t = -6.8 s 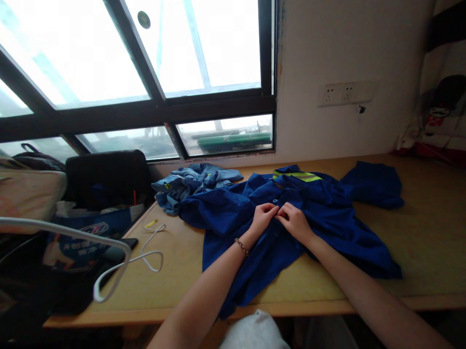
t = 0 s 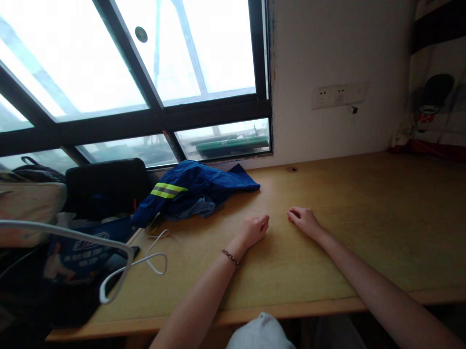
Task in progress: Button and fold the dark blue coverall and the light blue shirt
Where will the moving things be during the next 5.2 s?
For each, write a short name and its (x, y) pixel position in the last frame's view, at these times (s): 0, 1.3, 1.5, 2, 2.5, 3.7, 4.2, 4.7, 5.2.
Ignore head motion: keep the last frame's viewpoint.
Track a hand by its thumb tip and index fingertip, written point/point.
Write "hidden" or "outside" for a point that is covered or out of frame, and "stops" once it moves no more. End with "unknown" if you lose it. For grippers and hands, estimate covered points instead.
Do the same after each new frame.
left hand: (266, 222)/(269, 223) (267, 223)/(269, 223) (267, 223)/(269, 223) (266, 223)/(268, 223) (266, 223)/(268, 223) (266, 223)/(268, 223) (240, 203)/(243, 202) (194, 198)/(200, 194) (223, 194)/(216, 186)

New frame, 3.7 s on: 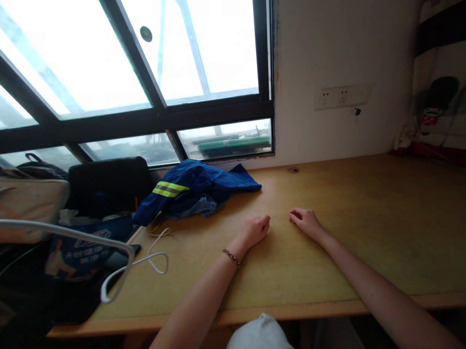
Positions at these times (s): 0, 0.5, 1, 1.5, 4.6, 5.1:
dark blue coverall with reflective stripes: (197, 181) (197, 181) (197, 181) (197, 181) (321, 251) (316, 254)
left hand: (268, 223)/(270, 223) (242, 202)/(245, 202) (197, 197)/(202, 193) (225, 193)/(218, 185) (264, 208)/(255, 194) (277, 217)/(275, 205)

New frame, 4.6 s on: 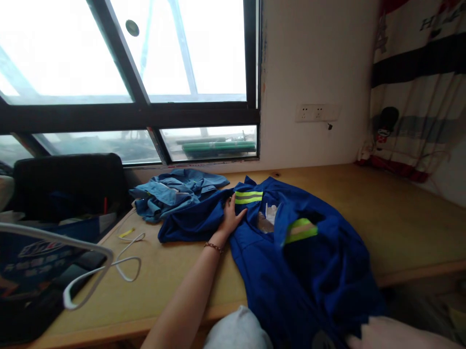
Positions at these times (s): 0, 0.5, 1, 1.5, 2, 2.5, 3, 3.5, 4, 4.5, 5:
dark blue coverall with reflective stripes: (295, 247) (291, 250) (294, 249) (295, 248) (288, 247) (291, 253) (289, 254) stops
left hand: (247, 210)/(239, 196) (258, 218)/(257, 207) (265, 234)/(264, 216) (264, 241)/(268, 225) (264, 231)/(264, 217) stops

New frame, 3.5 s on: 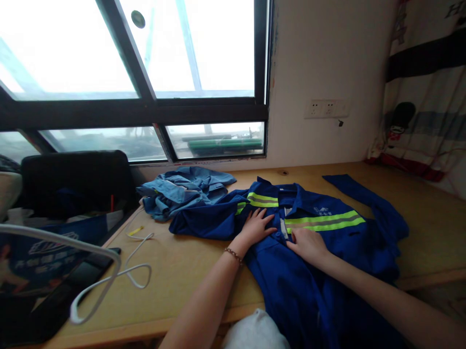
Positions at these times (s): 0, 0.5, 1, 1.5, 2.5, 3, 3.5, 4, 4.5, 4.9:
dark blue coverall with reflective stripes: (300, 252) (301, 252) (300, 253) (301, 253) (304, 240) (296, 241) stops
left hand: (276, 230)/(275, 216) (277, 230)/(275, 216) (277, 230)/(276, 216) (278, 230)/(276, 216) (274, 206)/(272, 206) (277, 203)/(273, 203) (279, 204)/(273, 202) (280, 206)/(275, 204) (275, 203)/(273, 206) (275, 209)/(274, 203)
right hand: (289, 239)/(294, 240) (293, 242)/(292, 240) (289, 234)/(295, 243) (290, 231)/(287, 214) (323, 183)/(314, 188) (280, 202)/(282, 209) (283, 201)/(279, 203) (282, 203)/(278, 204) stops

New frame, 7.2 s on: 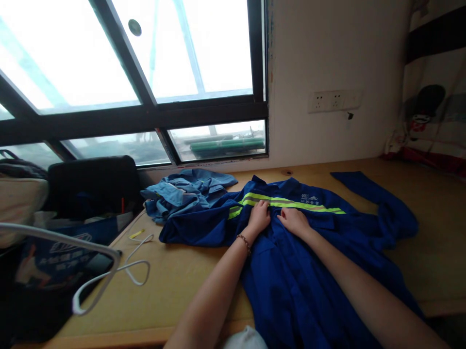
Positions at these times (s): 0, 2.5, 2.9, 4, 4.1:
dark blue coverall with reflective stripes: (291, 246) (286, 263) (282, 250) (286, 243) (286, 244)
left hand: (269, 211)/(272, 205) (191, 322)/(200, 308) (266, 208)/(268, 201) (276, 217)/(276, 218) (277, 225)/(276, 222)
right hand: (279, 212)/(282, 216) (285, 256)/(280, 247) (272, 226)/(273, 214) (278, 213)/(277, 216) (278, 213)/(277, 216)

